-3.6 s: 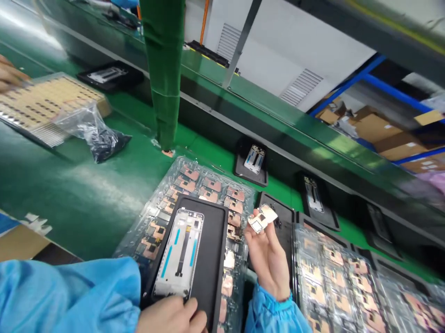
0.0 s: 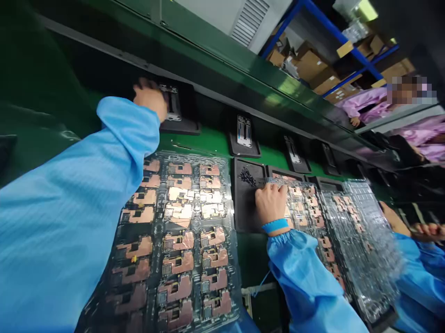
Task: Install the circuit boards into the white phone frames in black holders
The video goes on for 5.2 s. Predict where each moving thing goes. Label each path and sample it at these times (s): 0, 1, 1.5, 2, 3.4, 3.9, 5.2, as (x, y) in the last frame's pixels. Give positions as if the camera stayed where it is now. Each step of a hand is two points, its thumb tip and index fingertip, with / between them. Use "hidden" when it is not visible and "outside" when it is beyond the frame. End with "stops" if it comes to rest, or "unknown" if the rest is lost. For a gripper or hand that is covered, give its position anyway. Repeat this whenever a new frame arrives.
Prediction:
black holder with white phone frame: (177, 105) (183, 128) stops
copper-colored circuit board: hidden (162, 196) hidden hidden (162, 218) (162, 214) (164, 213)
left hand: (179, 104)/(173, 95) (173, 202)/(170, 185) unknown
right hand: (263, 192)/(261, 197) (260, 192)/(260, 197) (268, 200)/(268, 194) (265, 196)/(266, 199) (259, 196)/(257, 198) (176, 215)/(180, 221) (172, 216)/(177, 222)

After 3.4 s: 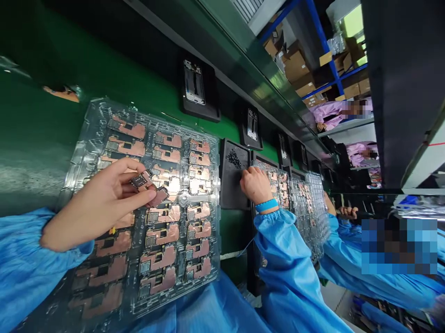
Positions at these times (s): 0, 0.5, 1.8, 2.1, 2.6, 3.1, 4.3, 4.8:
copper-colored circuit board: (150, 188) (151, 183) (153, 183) (153, 185) (152, 186) (172, 194) (169, 191) (165, 198)
left hand: (157, 190)/(149, 174) (153, 186)/(147, 170) (153, 190)/(149, 171) (157, 192)/(150, 173) (155, 191)/(148, 172) (169, 182)/(161, 184) (167, 190)/(169, 185) (159, 185)/(170, 173)
right hand: (243, 177)/(241, 179) (169, 185)/(171, 192) (163, 186)/(167, 194) (164, 187)/(167, 193) (165, 189)/(164, 196) (216, 182)/(217, 178) (220, 173)/(216, 178) (176, 191)/(177, 198)

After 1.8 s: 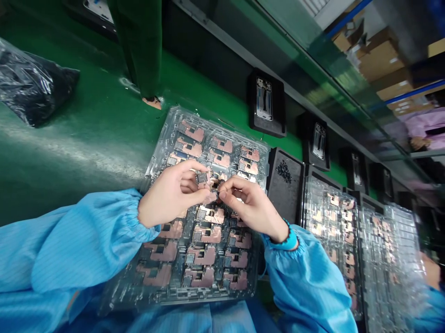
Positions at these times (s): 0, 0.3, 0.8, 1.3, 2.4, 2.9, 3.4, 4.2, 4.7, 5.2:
copper-colored circuit board: (211, 186) (210, 188) (211, 189) (227, 200) (223, 196) (221, 202) (216, 202) (219, 203) (217, 210) hidden
left hand: (212, 192)/(208, 174) (214, 195)/(209, 176) (214, 194)/(207, 175) (229, 188)/(217, 188) (223, 195)/(222, 190) (217, 189)/(227, 179) (216, 190)/(227, 181) (217, 188)/(228, 178) (218, 204)/(223, 194) unknown
right hand: (219, 191)/(221, 198) (219, 191)/(220, 198) (223, 194)/(220, 200) (271, 196)/(271, 192) (281, 189)/(273, 192) (233, 199)/(230, 205) (224, 204)/(223, 208) (233, 201)/(227, 211) (228, 206)/(227, 212) (316, 190)/(312, 187)

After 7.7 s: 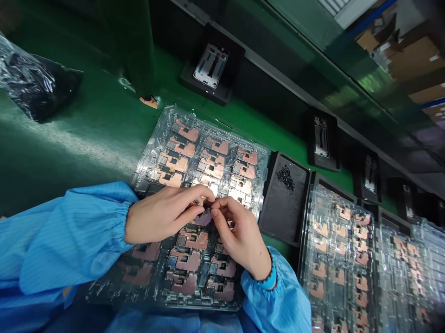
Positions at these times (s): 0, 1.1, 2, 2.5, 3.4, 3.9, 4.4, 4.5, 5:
copper-colored circuit board: (204, 211) (203, 212) (203, 210) (201, 234) (199, 204) stops
left hand: (201, 205)/(212, 201) (195, 220)/(199, 218) (201, 215)/(201, 213) (190, 242)/(194, 245) (201, 206)/(208, 184) stops
right hand: (213, 209)/(212, 214) (203, 223)/(202, 222) (294, 168)/(290, 168) (270, 199)/(269, 201) (206, 221)/(212, 208) (205, 222)/(216, 209) (203, 221)/(215, 212) (202, 221)/(214, 212) (205, 225)/(218, 218)

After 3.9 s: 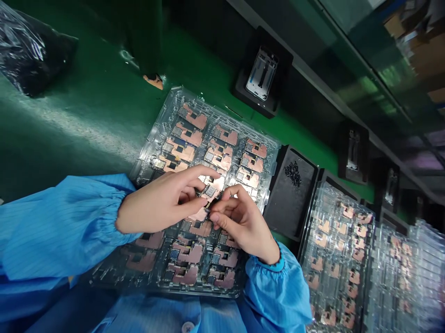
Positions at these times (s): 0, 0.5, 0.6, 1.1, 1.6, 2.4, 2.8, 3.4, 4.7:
black holder with white phone frame: (262, 72) (262, 72) (262, 72) (262, 72) (262, 72) (262, 72) (262, 72) (316, 98) (228, 229)
copper-colored circuit board: (207, 198) (206, 199) (206, 200) (207, 197) (208, 198) (207, 200) (215, 199) (362, 201) (334, 197)
left hand: (210, 199)/(220, 176) (210, 199)/(221, 176) (209, 199)/(221, 177) (211, 197)/(220, 174) (212, 194)/(219, 173) (216, 194)/(220, 178) (221, 189)/(213, 178) (292, 124)/(290, 112) (254, 212)/(255, 192)
right hand: (212, 215)/(223, 203) (210, 214)/(222, 205) (209, 214)/(221, 205) (213, 218)/(226, 212) (223, 217)/(227, 210) (223, 213)/(230, 208) (231, 220)/(241, 203) (384, 212)/(365, 195) (350, 207)/(337, 188)

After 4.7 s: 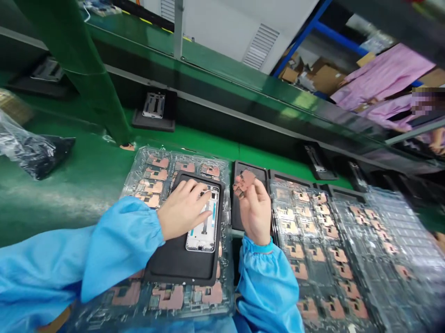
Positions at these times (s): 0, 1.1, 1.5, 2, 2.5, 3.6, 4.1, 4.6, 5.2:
black holder with white phone frame: (189, 229) (191, 223) (192, 225) (191, 229) hidden (237, 130) stops
black holder with white phone frame: (156, 108) (156, 108) (156, 108) (156, 108) (156, 108) (156, 108) (190, 115) (179, 141) (209, 246)
copper-colored circuit board: (244, 182) (208, 192) (209, 193) hidden hidden hidden hidden hidden hidden
left hand: (209, 212)/(208, 198) (189, 239)/(214, 237) (190, 241)/(215, 237) (168, 292)/(175, 275) unknown
right hand: (250, 184)/(246, 177) (203, 197)/(200, 190) (206, 197)/(201, 191) (264, 188)/(261, 184) (256, 189)/(254, 191) (260, 189)/(259, 192) unknown

